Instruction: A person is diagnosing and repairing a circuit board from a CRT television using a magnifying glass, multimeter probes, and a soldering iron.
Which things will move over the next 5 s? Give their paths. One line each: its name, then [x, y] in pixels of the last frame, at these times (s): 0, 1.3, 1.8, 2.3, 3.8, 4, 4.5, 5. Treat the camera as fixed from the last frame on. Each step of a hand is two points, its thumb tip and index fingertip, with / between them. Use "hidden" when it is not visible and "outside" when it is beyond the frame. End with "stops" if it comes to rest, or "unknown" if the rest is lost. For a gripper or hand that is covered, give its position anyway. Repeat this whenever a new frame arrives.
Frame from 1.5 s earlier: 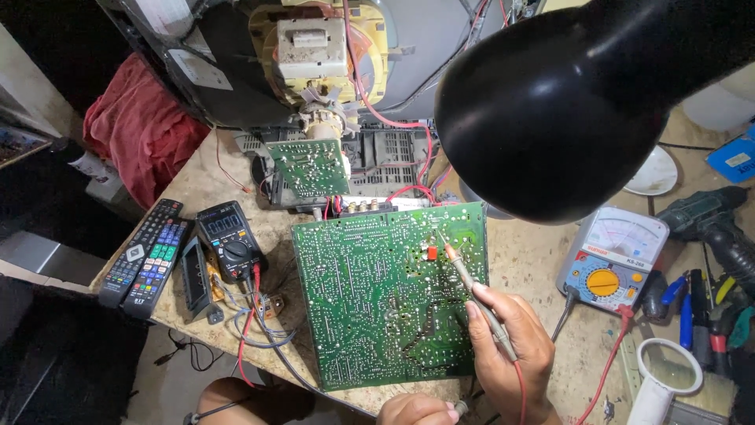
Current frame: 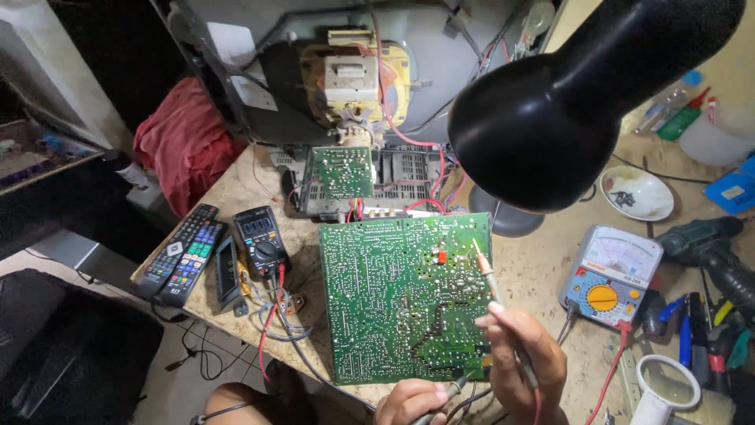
grey test probe with red lead (analog meter): [500, 307] hidden hidden hidden outside outside [607, 379] [563, 276]
grey test probe with black lead (analog meter): [441, 399] [584, 339] hidden hidden outside outside outside [539, 350]
red-tipped test probe (digital meter): hidden [504, 417] [504, 417] [504, 417] outside outside [556, 385] [499, 285]
black power plug with cord: [198, 419] outside [170, 370] [196, 344] [201, 401] [207, 393] [218, 394] [223, 384]
left hand: [446, 410]/[446, 394] outside [179, 370]/[173, 358] [203, 343]/[198, 334] [208, 386]/[191, 388] [217, 385]/[202, 382] [227, 391]/[215, 380] [232, 384]/[216, 379]
right hand: [495, 334]/[493, 311] [564, 303]/[561, 294] unknown

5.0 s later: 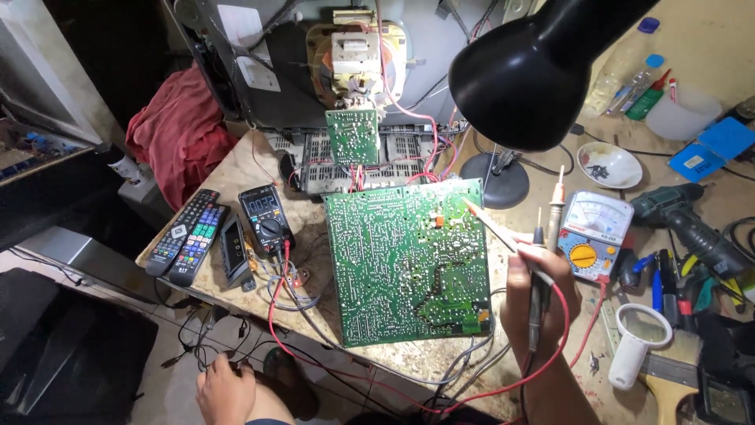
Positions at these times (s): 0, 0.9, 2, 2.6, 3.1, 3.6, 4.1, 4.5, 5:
grey test probe with red lead (analog meter): [554, 224] [518, 217] [506, 201] [503, 205] [509, 208] [503, 206] stops
grey test probe with black lead (analog meter): [537, 289] [506, 280] hidden [497, 272] [499, 275] [496, 273] [499, 269] [495, 270] [494, 274]
red-tipped test probe (digital meter): [501, 234] [474, 232] [481, 232] [466, 233] [472, 234] [464, 234] stops
right hand: [516, 262]/[522, 255] [486, 257]/[493, 245] [478, 258]/[481, 239] [476, 252]/[478, 237] [480, 251]/[486, 238] [475, 253]/[478, 238] [479, 251]/[479, 235] [476, 250]/[477, 236] [473, 249]/[473, 236]

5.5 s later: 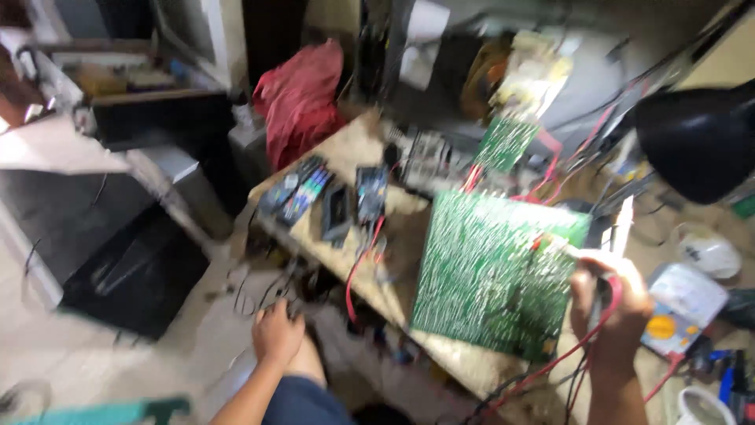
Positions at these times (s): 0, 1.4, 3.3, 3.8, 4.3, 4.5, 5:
grey test probe with red lead (analog meter): [622, 234] [621, 244] [622, 240] [665, 326] [647, 366] [618, 360] [596, 315]
grey test probe with black lead (analog meter): hidden [592, 297] [598, 278] [609, 336] [619, 390] [495, 374] [516, 309]
red-tipped test probe (digital meter): [574, 251] [576, 259] [572, 257] [625, 330] [597, 355] [593, 376] [632, 319]
right hand: [582, 274]/[581, 263] [580, 279]/[585, 265] [581, 277]/[586, 261] [619, 346]/[625, 331] [619, 380]/[622, 351] [585, 379]/[591, 352] [583, 339]/[581, 309]

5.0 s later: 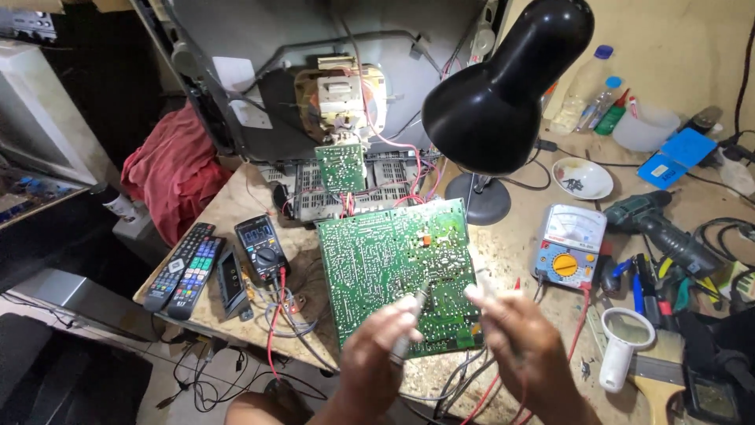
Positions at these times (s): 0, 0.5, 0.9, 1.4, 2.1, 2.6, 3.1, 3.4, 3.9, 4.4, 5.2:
grey test probe with red lead (analog meter): [487, 295] [499, 237] [501, 252] [499, 250] [501, 251] [497, 251] [490, 257] [485, 250] stops
grey test probe with black lead (analog meter): [408, 325] [379, 248] [389, 248] [388, 246] [391, 245] stops
left hand: [412, 330]/[413, 320] [381, 255]/[374, 241] [390, 255]/[382, 242] [388, 254]/[384, 240] [391, 251]/[388, 237] [392, 252]/[388, 237] [392, 250]/[388, 236] [392, 255]/[390, 240] stops
right hand: [483, 324]/[473, 294] [493, 238]/[493, 226] [494, 250]/[496, 242] [492, 250]/[495, 242] [493, 249]/[495, 241] [490, 249]/[493, 240] [484, 258]/[486, 245] [479, 251]/[484, 240] [476, 246]/[479, 234] stops

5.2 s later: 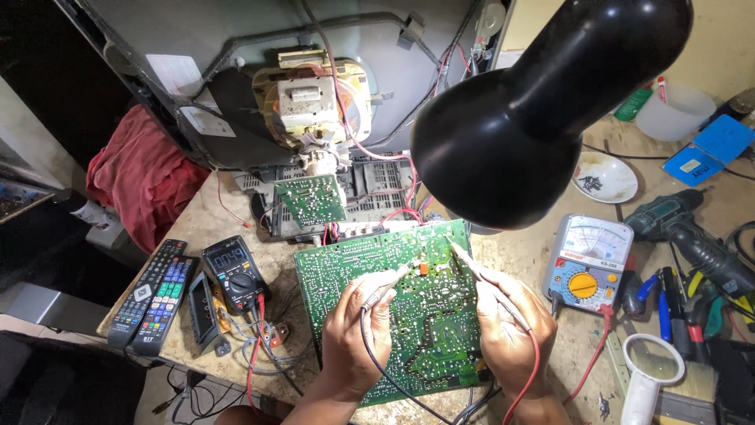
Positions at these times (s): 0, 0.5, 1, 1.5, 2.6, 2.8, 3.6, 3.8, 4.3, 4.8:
grey test probe with red lead (analog meter): [492, 288] [494, 293] [466, 300] [460, 299] [463, 297] [472, 299] [363, 263] [359, 260] [356, 261] [360, 265]
left hand: [383, 299]/[378, 280] [386, 298]/[381, 279] [386, 298]/[382, 280] [387, 299]/[383, 280] [383, 301]/[383, 287] [383, 301]/[378, 286] [387, 313]/[394, 291] [394, 313]/[390, 293] [398, 313]/[391, 293] [392, 304]/[387, 292]
right hand: [485, 290]/[487, 273] [489, 300]/[493, 281] [462, 304]/[464, 289] [453, 303]/[453, 288] [459, 303]/[454, 285] [471, 311]/[467, 292] [369, 291]/[371, 273] [364, 289]/[364, 271] [364, 290]/[361, 271] [369, 291]/[367, 267]

